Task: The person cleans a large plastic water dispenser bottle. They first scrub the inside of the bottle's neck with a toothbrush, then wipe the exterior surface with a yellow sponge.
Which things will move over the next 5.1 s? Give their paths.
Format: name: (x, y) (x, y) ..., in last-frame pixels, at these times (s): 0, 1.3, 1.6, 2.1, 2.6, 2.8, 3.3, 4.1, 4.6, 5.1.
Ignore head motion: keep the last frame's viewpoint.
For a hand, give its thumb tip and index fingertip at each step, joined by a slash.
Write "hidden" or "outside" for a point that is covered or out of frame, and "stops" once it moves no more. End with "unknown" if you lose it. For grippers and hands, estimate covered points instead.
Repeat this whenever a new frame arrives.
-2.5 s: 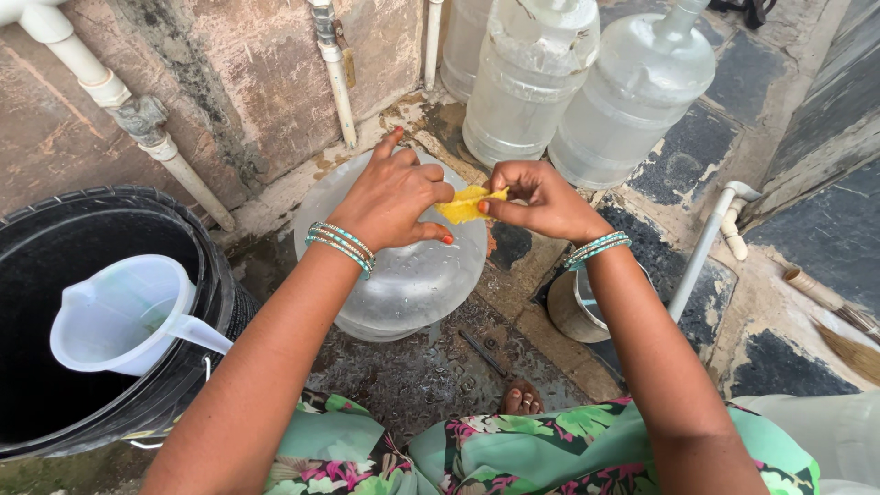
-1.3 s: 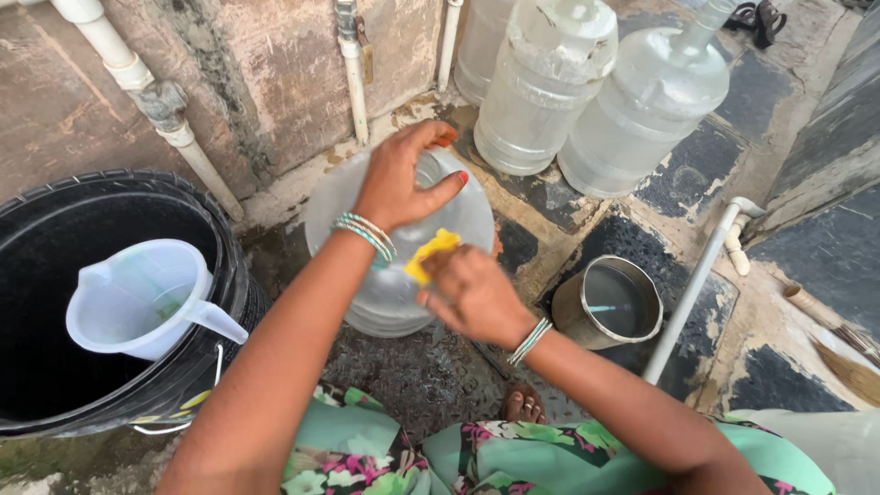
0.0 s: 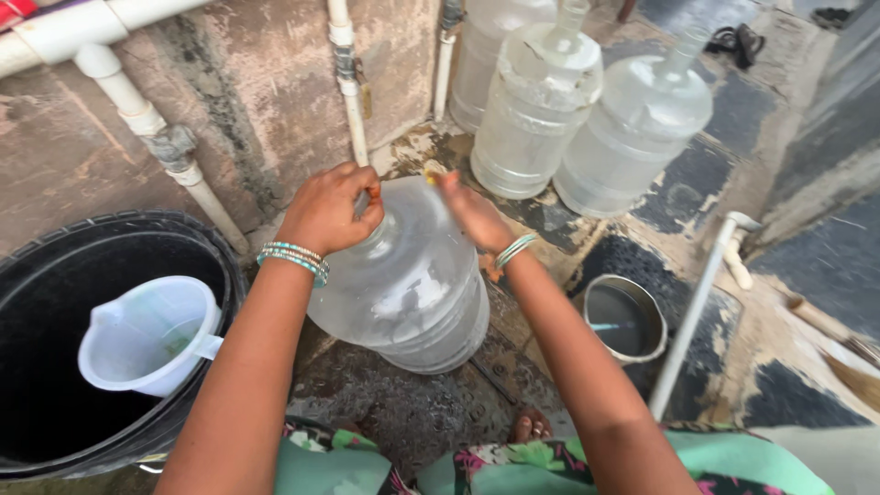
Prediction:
large clear plastic water bottle: (403, 275) (401, 278) (382, 261) (382, 280) (389, 292) (385, 298) (375, 295) (366, 293) (419, 274) (408, 277)
yellow sponge: (433, 180) (444, 194) (428, 273) (439, 238) (462, 275) (478, 320) (475, 309) (521, 303) (549, 299) (605, 309)
left hand: (375, 208)/(370, 197) (360, 200)/(354, 194) (315, 196)/(307, 189) (322, 201)/(311, 196) (338, 221)/(336, 209) (349, 217)/(343, 202) (322, 207)/(312, 196) (288, 202)/(286, 193) (323, 207)/(321, 203) (295, 215)/(297, 215)
right hand: (444, 175)/(426, 170) (479, 204)/(444, 193) (395, 324)/(430, 272) (464, 261)/(440, 238) (494, 258)/(458, 263) (512, 286)/(464, 304) (472, 293)/(462, 292) (491, 318)/(452, 326) (543, 287)/(549, 292) (607, 301)/(610, 298)

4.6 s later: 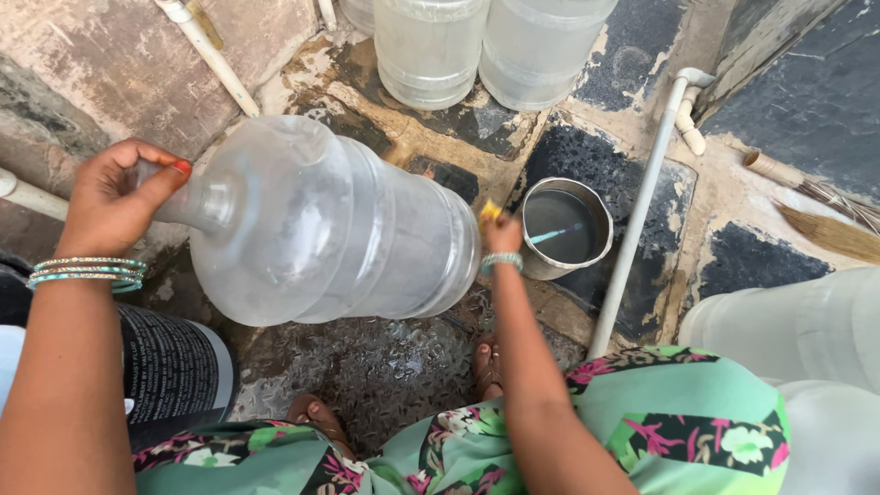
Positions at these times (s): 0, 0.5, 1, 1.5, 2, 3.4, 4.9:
large clear plastic water bottle: (330, 224) (322, 229) (318, 224) (322, 224) (325, 226) (321, 219) (347, 195)
yellow sponge: (491, 212) (551, 208) (447, 206) (440, 202) (480, 217) (475, 205) (413, 186)
left hand: (181, 175)/(176, 171) (153, 193)/(157, 191) (178, 177)/(152, 174) (189, 183)/(161, 179) (185, 182)/(164, 178) (180, 176)/(157, 176) (259, 135)/(226, 124)
right hand: (482, 200)/(490, 204) (552, 198)/(556, 194) (443, 192)/(452, 205) (437, 201)/(449, 186) (500, 196)/(463, 200) (489, 195)/(468, 198) (389, 228)/(413, 169)

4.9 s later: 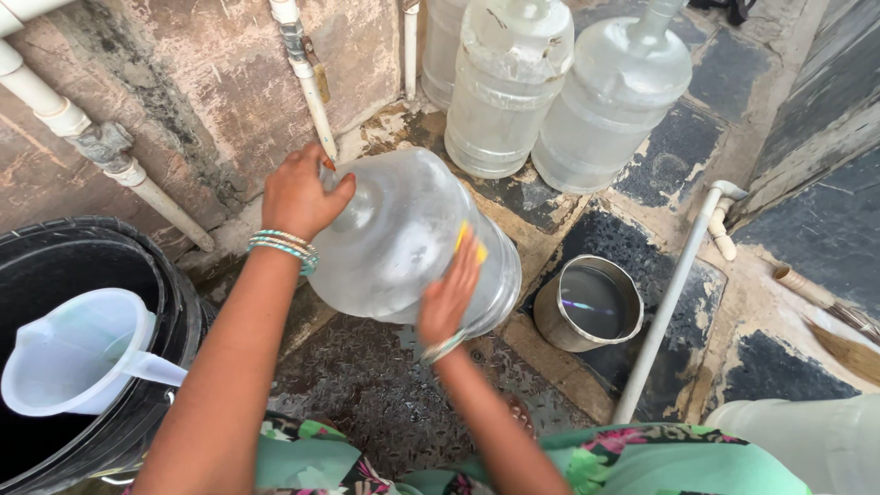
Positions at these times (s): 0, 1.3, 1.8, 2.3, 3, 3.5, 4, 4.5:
large clear plastic water bottle: (410, 241) (434, 224) (426, 233) (426, 236) (417, 235) (413, 246) (395, 254) (388, 261)
yellow sponge: (470, 243) (415, 267) (450, 158) (436, 201) (474, 221) (461, 229) (444, 239) (505, 281)
left hand: (351, 178)/(326, 165) (394, 169)/(378, 161) (392, 184)/(377, 176) (375, 185)/(369, 182) (344, 182)/(339, 177) (342, 188)/(334, 171) (301, 196)/(292, 183) (294, 202)/(284, 192)
right hand: (444, 275)/(470, 228) (373, 323)/(388, 263) (416, 190)/(435, 155) (405, 257)/(411, 214) (461, 248)/(479, 218) (452, 250)/(469, 210) (429, 261)/(449, 225) (496, 273)/(506, 271)

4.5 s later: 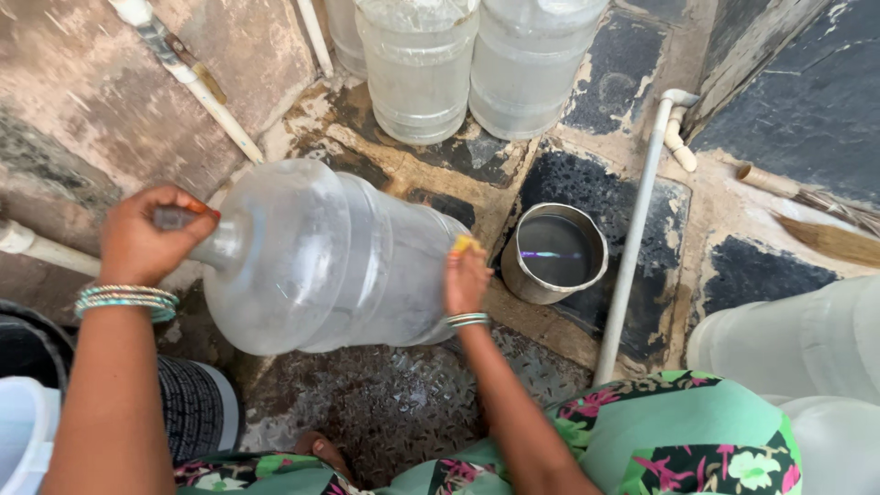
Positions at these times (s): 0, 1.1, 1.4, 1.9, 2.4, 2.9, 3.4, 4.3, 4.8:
large clear plastic water bottle: (333, 258) (328, 257) (329, 254) (330, 255) (329, 248) (329, 244) (340, 230) (355, 216) (354, 221)
yellow sponge: (465, 247) (471, 261) (377, 259) (435, 267) (478, 272) (445, 248) (398, 260) (415, 212) (370, 236)
left hand: (208, 222)/(195, 214) (192, 213)/(168, 217) (197, 211)/(174, 215) (193, 214)/(173, 218) (185, 197)/(168, 204) (193, 212)/(165, 223) (238, 190)/(202, 183) (296, 192)/(256, 169) (283, 196)/(247, 185)
right hand: (452, 242)/(464, 236) (460, 262)/(474, 249) (368, 310)/(385, 246) (511, 267)/(465, 275) (470, 269)/(473, 272) (411, 270)/(451, 240) (365, 317)/(399, 251) (412, 264)/(424, 196) (322, 318)/(342, 237)

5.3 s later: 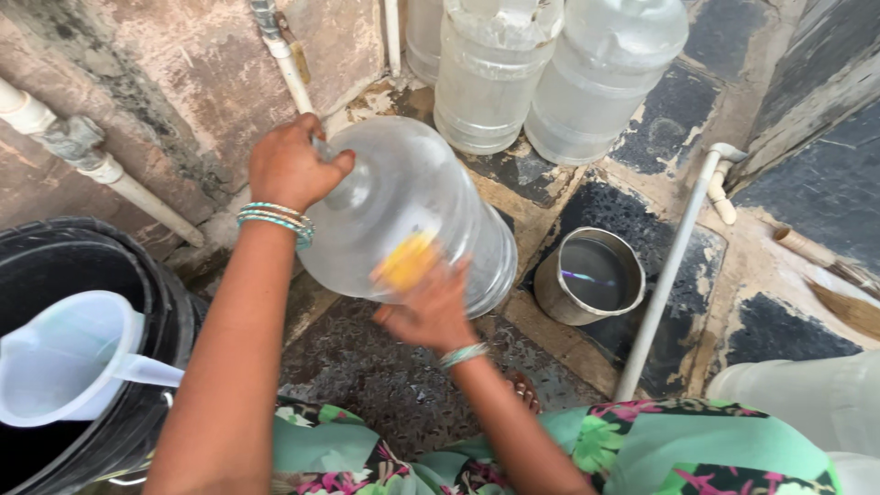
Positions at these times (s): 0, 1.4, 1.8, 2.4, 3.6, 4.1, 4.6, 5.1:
large clear plastic water bottle: (403, 214) (392, 228) (381, 238) (377, 230) (374, 232) (380, 228) (375, 226) (374, 233)
yellow sponge: (407, 261) (468, 226) (420, 239) (473, 260) (497, 249) (433, 250) (442, 254) (517, 268)
left hand: (349, 159)/(318, 144) (315, 171)/(290, 160) (285, 183)/(262, 170) (279, 167)/(255, 166) (272, 170)/(250, 172) (276, 168)/(251, 170) (265, 170)/(241, 171) (265, 176)/(241, 178)
right hand: (380, 306)/(382, 266) (464, 242)/(475, 216) (405, 282)/(429, 229) (461, 280)/(474, 252) (494, 252)/(499, 235) (401, 290)/(430, 244) (433, 295)/(461, 247) (538, 263)/(505, 254)

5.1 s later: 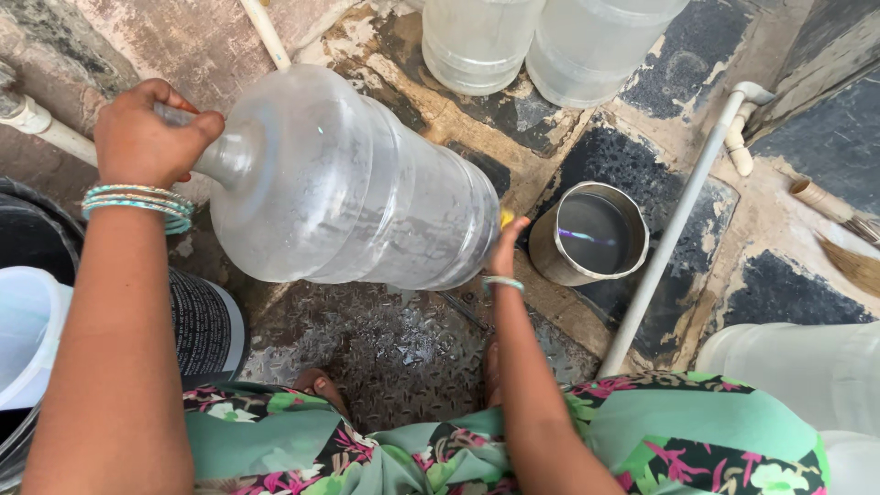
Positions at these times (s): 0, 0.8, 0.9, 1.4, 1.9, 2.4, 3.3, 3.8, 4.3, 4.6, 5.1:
large clear plastic water bottle: (346, 183) (353, 185) (356, 182) (373, 178) (384, 177) (400, 157) (399, 158) (401, 152) (414, 152) (420, 150) (377, 162)
yellow sponge: (506, 219) (410, 200) (407, 192) (435, 165) (453, 157) (466, 125) (446, 157) (442, 76) (443, 72) (377, 151) (457, 160)
left hand: (215, 117)/(187, 119) (223, 104)/(183, 111) (234, 105)/(204, 104) (278, 123)/(240, 72) (291, 107)/(268, 97) (346, 104)/(308, 79) (337, 85)/(300, 70) (348, 80)/(310, 65) (388, 81)/(344, 51) (376, 69)/(331, 44) (299, 109)/(265, 84)
right hand: (527, 214)/(494, 203) (393, 239)/(413, 197) (390, 242)/(408, 194) (438, 212)/(435, 153) (431, 207)/(461, 148) (503, 140)/(470, 103) (429, 195)/(448, 151) (443, 97)/(436, 63) (420, 111)/(433, 70) (339, 235)/(370, 164) (451, 163)/(468, 133)

